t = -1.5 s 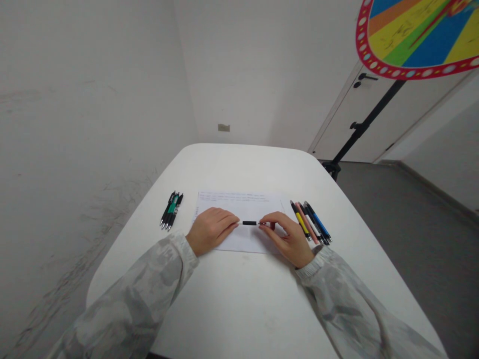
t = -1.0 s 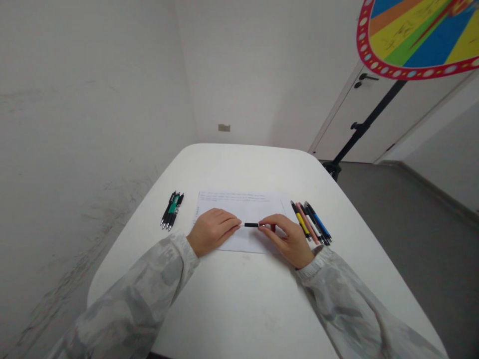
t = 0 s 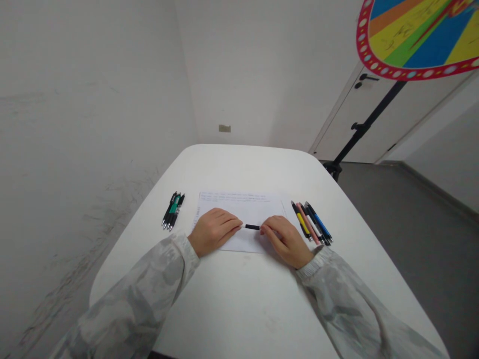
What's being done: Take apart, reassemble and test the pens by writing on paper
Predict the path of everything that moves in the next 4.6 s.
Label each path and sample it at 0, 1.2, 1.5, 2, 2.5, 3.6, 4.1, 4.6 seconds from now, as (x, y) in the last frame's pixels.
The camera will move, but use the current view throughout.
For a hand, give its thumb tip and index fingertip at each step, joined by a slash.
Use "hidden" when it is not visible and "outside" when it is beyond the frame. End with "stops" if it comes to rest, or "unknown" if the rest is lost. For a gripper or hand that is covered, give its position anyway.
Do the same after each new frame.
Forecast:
right hand: (262, 227)/(263, 237) (260, 232)/(260, 234) (260, 230)/(263, 240) (265, 230)/(262, 233) (263, 229)/(263, 235) (263, 229)/(266, 239) (263, 229)/(269, 240) (256, 234)/(251, 223)

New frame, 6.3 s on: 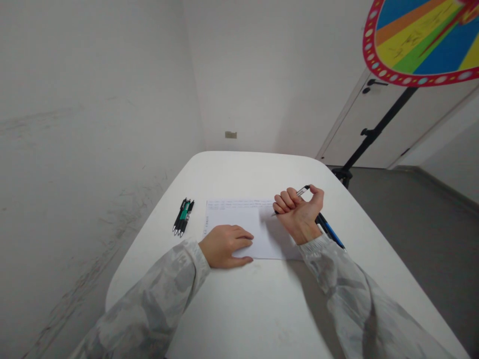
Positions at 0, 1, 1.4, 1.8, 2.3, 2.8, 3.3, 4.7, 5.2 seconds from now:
white pen with black grip: (295, 197) (294, 199) (290, 200) (257, 194) (257, 205) stops
left hand: (252, 260)/(252, 248) (244, 244)/(242, 237) (241, 240)/(239, 237) stops
right hand: (309, 182)/(302, 203) (308, 183)/(300, 204) (288, 182)/(293, 201) (255, 182)/(244, 195) (245, 205)/(247, 210) stops

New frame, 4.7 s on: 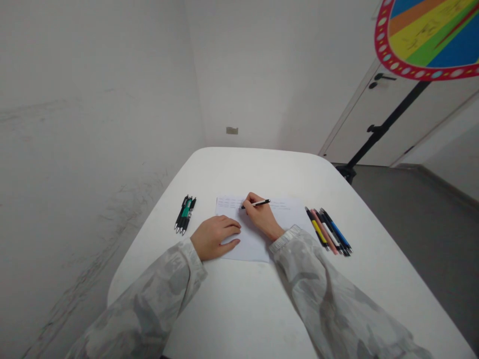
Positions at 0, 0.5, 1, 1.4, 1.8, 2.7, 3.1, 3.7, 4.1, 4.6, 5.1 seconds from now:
white pen with black grip: (256, 204) (256, 204) (257, 204) (257, 204) (258, 200) (322, 219) (357, 220) (344, 233) hidden hidden hidden
black pen with silver band: (189, 215) (189, 215) (189, 215) (189, 215) (189, 215) (189, 215) (189, 215) (189, 215) (189, 215) (192, 209) (208, 212)
left hand: (239, 240)/(241, 235) (239, 240)/(241, 236) (239, 241)/(241, 235) (239, 240)/(242, 236) (239, 240)/(242, 236) (238, 239)/(241, 235) (239, 239)/(241, 235) (239, 239)/(241, 235) (232, 228)/(232, 225) (195, 209)/(189, 211) (212, 212)/(208, 214)
right hand: (245, 202)/(248, 208) (245, 202)/(248, 208) (246, 202)/(249, 208) (246, 202)/(250, 208) (246, 196)/(249, 200) (319, 233)/(318, 209) (353, 220)/(349, 210) (338, 225)/(336, 220) (338, 224)/(337, 221) (346, 223)/(344, 218) (342, 223)/(338, 221)

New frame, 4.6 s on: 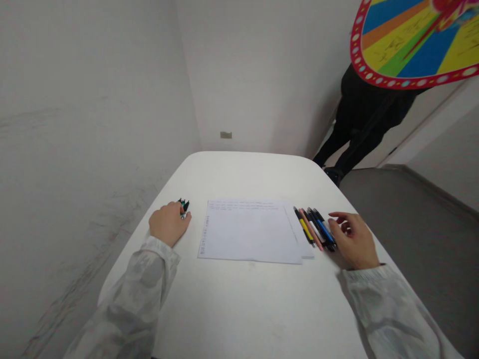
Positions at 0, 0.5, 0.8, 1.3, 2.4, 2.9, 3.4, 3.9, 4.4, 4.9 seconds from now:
black pen with silver band: (184, 211) (200, 214) (235, 226) (247, 222) (241, 221) (224, 222) (236, 231) (242, 228) stops
left hand: (187, 212)/(181, 214) (203, 213)/(200, 216) (237, 229)/(234, 228) (240, 226)/(238, 223) (234, 222)/(233, 220) (233, 226)/(235, 222) (242, 235)/(245, 230) (239, 230)/(240, 226) stops
right hand: (330, 220)/(329, 216) (325, 220)/(321, 218) (271, 233)/(268, 225) (266, 222)/(261, 223) (262, 228)/(256, 222) (262, 230)/(257, 224) (255, 235)/(251, 236) (262, 228)/(258, 233) (260, 229)/(259, 234) (260, 228)/(258, 228)

